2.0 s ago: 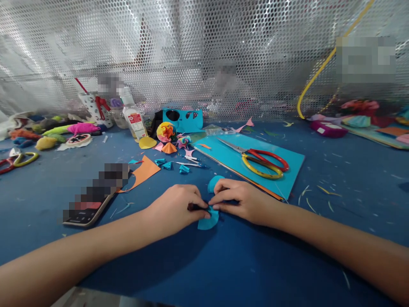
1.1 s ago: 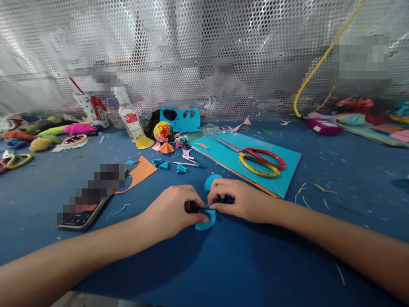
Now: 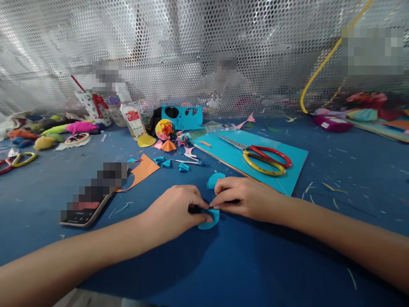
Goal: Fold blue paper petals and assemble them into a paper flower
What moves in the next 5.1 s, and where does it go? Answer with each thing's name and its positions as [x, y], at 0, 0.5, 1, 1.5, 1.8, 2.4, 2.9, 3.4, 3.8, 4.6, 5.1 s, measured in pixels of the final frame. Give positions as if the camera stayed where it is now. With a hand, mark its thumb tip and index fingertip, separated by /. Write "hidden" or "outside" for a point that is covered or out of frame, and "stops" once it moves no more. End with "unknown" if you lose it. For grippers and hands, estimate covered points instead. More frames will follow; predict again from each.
blue paper petal: [210, 219] [210, 218] [206, 213] [213, 205] [213, 204] [215, 206] [215, 201] [214, 211] [218, 215] [215, 220] [214, 224]
left hand: [212, 218]/[213, 213] [211, 219]/[210, 212] [205, 198]/[205, 205] [209, 201]/[212, 202] [209, 201]/[212, 201] [208, 203]/[211, 207] [208, 196]/[209, 200] [215, 198]/[217, 205] [219, 206]/[218, 206] [214, 205]/[215, 213] [216, 213]/[215, 213]
right hand: [219, 207]/[212, 209] [220, 205]/[217, 206] [216, 200]/[215, 200] [218, 200]/[212, 198] [218, 200]/[213, 200] [219, 200]/[214, 200] [220, 195]/[216, 193] [220, 207]/[227, 216] [221, 208]/[228, 218] [219, 211]/[226, 220] [215, 212]/[222, 221]

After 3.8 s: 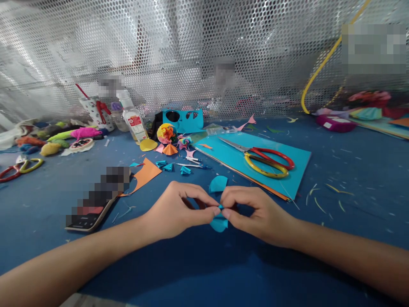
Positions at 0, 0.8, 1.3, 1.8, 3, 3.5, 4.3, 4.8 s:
blue paper petal: [219, 219] [216, 224] [215, 228] [218, 238] [217, 211] [219, 205] [223, 208] [222, 214]
left hand: [220, 210]/[219, 210] [215, 209]/[217, 217] [217, 218]/[217, 217] [222, 239]/[214, 234] [219, 220]/[213, 206] [212, 202]/[212, 199] [217, 207]/[225, 206] [216, 213]/[221, 215]
right hand: [222, 212]/[229, 222] [220, 216]/[228, 224] [216, 216]/[223, 225] [216, 225]/[220, 237] [222, 200]/[222, 210] [225, 205]/[229, 215] [227, 207]/[229, 218] [230, 213]/[224, 221]

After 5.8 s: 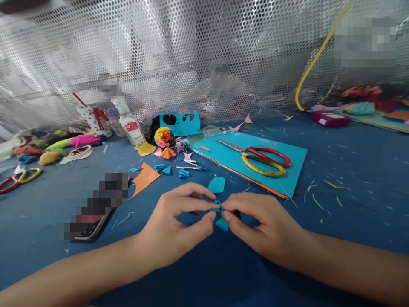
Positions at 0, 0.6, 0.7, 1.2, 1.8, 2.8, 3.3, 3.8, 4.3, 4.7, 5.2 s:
left hand: [212, 215]/[223, 213] [218, 217]/[220, 209] [218, 216]/[220, 211] [218, 216]/[218, 215] [214, 210]/[223, 209] [223, 225]/[217, 220] [212, 207]/[217, 206] [215, 213]/[221, 211] [217, 212]/[218, 213] [215, 208]/[223, 205] [219, 213]/[218, 210]
right hand: [225, 215]/[222, 221] [227, 208]/[229, 219] [228, 208]/[231, 220] [227, 211]/[230, 223] [226, 210]/[225, 218] [231, 219]/[223, 232] [223, 212]/[221, 220] [225, 210]/[218, 215] [225, 216]/[220, 221] [223, 213]/[220, 218] [223, 218]/[220, 222]

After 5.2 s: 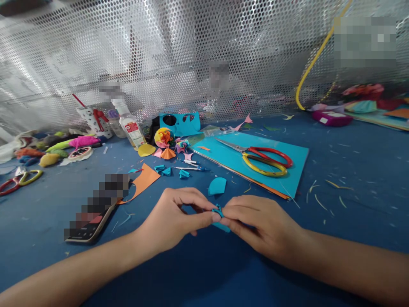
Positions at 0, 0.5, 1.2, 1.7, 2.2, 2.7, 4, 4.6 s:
blue paper petal: [220, 220] [219, 228] [218, 220] [219, 212] [219, 206] [221, 214] [222, 214] [223, 210]
left hand: [220, 215]/[219, 212] [221, 228]/[215, 223] [219, 213]/[211, 210] [219, 210]/[215, 203] [216, 212]/[216, 202] [219, 218]/[220, 208] [217, 219]/[219, 216] [220, 205]/[216, 202]
right hand: [224, 221]/[221, 225] [224, 224]/[222, 238] [225, 217]/[216, 222] [221, 213]/[221, 222] [219, 212]/[217, 220] [223, 209]/[226, 217] [224, 212]/[229, 224] [229, 201]/[219, 202]

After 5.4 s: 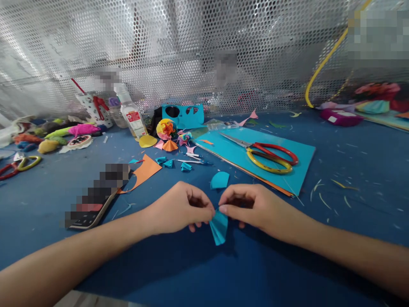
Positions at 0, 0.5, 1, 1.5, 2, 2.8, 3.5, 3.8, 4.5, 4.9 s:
blue paper petal: [219, 227] [216, 229] [215, 230] [214, 228] [212, 211] [209, 210] [213, 201] [221, 216] [223, 211] [220, 205]
left hand: [214, 215]/[214, 219] [210, 217]/[214, 220] [209, 218]/[207, 228] [208, 218]/[203, 224] [208, 204]/[212, 201] [214, 202]/[218, 205] [214, 191]/[214, 197] [220, 203]/[224, 206] [222, 206]/[219, 205] [215, 196]/[220, 204]
right hand: [220, 208]/[221, 214] [222, 216]/[213, 217] [225, 219]/[225, 221] [223, 207]/[219, 210] [219, 201]/[215, 203] [223, 203]/[210, 201] [222, 191]/[215, 188] [225, 202]/[231, 211] [222, 198]/[222, 208] [226, 194]/[225, 202]

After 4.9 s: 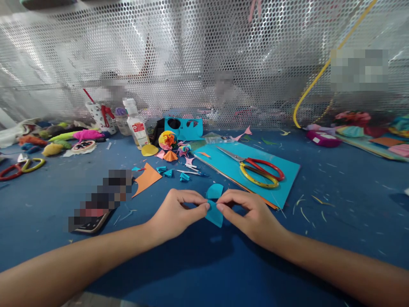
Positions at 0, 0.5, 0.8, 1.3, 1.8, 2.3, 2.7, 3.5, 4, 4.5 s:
left hand: [210, 205]/[213, 213] [214, 211]/[212, 211] [217, 220]/[209, 218] [214, 215]/[212, 214] [214, 216]/[204, 214] [213, 213]/[211, 202] [214, 217]/[210, 215] [216, 221]/[211, 220] [214, 210]/[213, 205] [208, 204]/[216, 197]
right hand: [219, 204]/[218, 211] [219, 207]/[217, 214] [216, 210]/[214, 219] [218, 211]/[217, 218] [218, 213]/[218, 218] [220, 208]/[221, 215] [219, 215]/[218, 216] [214, 218]/[216, 224] [225, 203]/[216, 198] [219, 212]/[216, 208]

